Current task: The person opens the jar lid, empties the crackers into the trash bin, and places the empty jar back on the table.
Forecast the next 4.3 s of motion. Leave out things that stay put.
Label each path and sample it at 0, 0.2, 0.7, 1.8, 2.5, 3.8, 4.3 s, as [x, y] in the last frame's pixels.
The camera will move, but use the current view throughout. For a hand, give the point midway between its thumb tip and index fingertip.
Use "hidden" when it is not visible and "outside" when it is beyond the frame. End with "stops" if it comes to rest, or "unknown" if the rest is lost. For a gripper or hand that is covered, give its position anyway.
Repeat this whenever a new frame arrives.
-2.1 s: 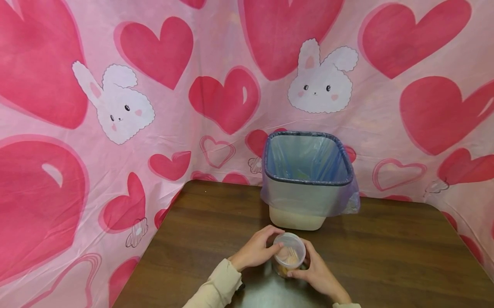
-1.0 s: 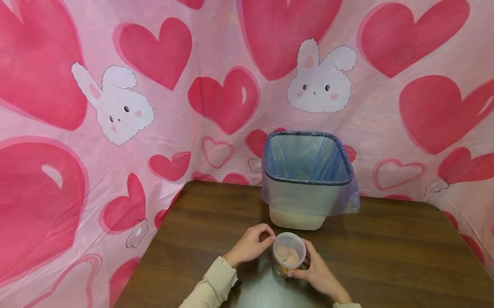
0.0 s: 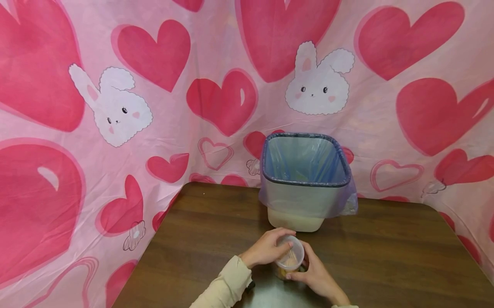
left hand: [296, 242] [295, 242] [290, 241] [288, 242] [285, 244] [292, 239] [298, 246]

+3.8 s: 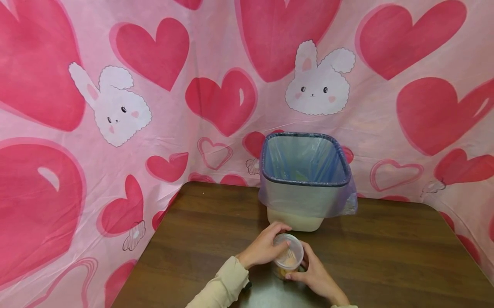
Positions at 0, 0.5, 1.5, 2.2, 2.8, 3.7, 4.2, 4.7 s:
translucent round plastic lid: [288, 251] [288, 252] [287, 251] [287, 251] [287, 251] [285, 248] [281, 247] [273, 246]
left hand: [292, 239] [297, 246] [283, 250] [286, 253] [291, 253] [288, 253] [287, 256] [281, 254]

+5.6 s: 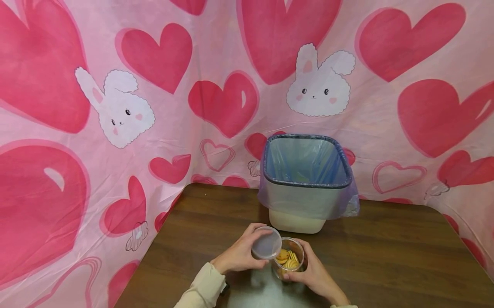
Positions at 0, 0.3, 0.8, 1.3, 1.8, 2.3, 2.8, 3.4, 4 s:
translucent round plastic lid: [266, 243] [262, 242] [249, 243] [235, 243] [227, 245] [225, 246] [223, 246] stops
left hand: [271, 251] [267, 249] [253, 248] [238, 247] [230, 248] [227, 249] [226, 249] stops

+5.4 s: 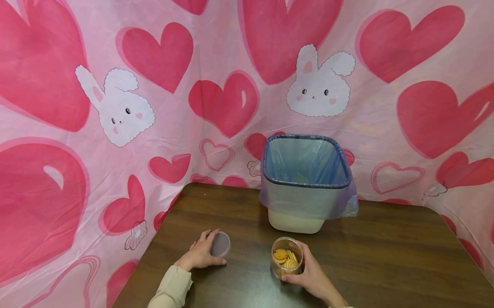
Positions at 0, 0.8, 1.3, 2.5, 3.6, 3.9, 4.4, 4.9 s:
clear plastic jar of crackers: [286, 258] [286, 262] [287, 266] [293, 267] [303, 258] [307, 254] [314, 247] [321, 238]
left hand: [222, 248] [227, 211] [246, 182] [279, 159] [282, 161] stops
right hand: [288, 261] [287, 267] [288, 269] [294, 271] [304, 261] [307, 256] [315, 249] [321, 240]

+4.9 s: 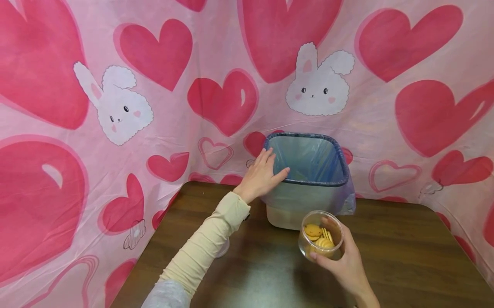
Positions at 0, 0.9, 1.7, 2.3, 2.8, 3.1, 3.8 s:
clear plastic jar of crackers: [320, 236] [339, 217] [359, 193] [368, 179] [369, 167] [365, 163] [356, 158]
right hand: [321, 238] [340, 218] [360, 193] [370, 179] [372, 167] [368, 162] [360, 158]

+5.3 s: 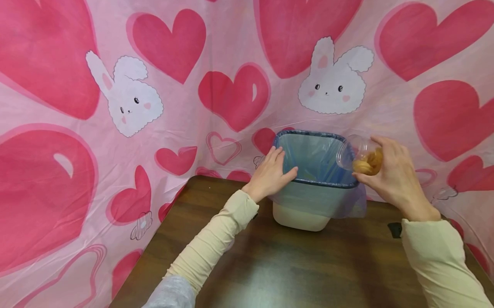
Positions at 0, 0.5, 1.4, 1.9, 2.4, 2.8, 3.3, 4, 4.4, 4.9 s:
right hand: [366, 158] [363, 159] [357, 162] [356, 161] [356, 162] [354, 163] [355, 162] [356, 161] stops

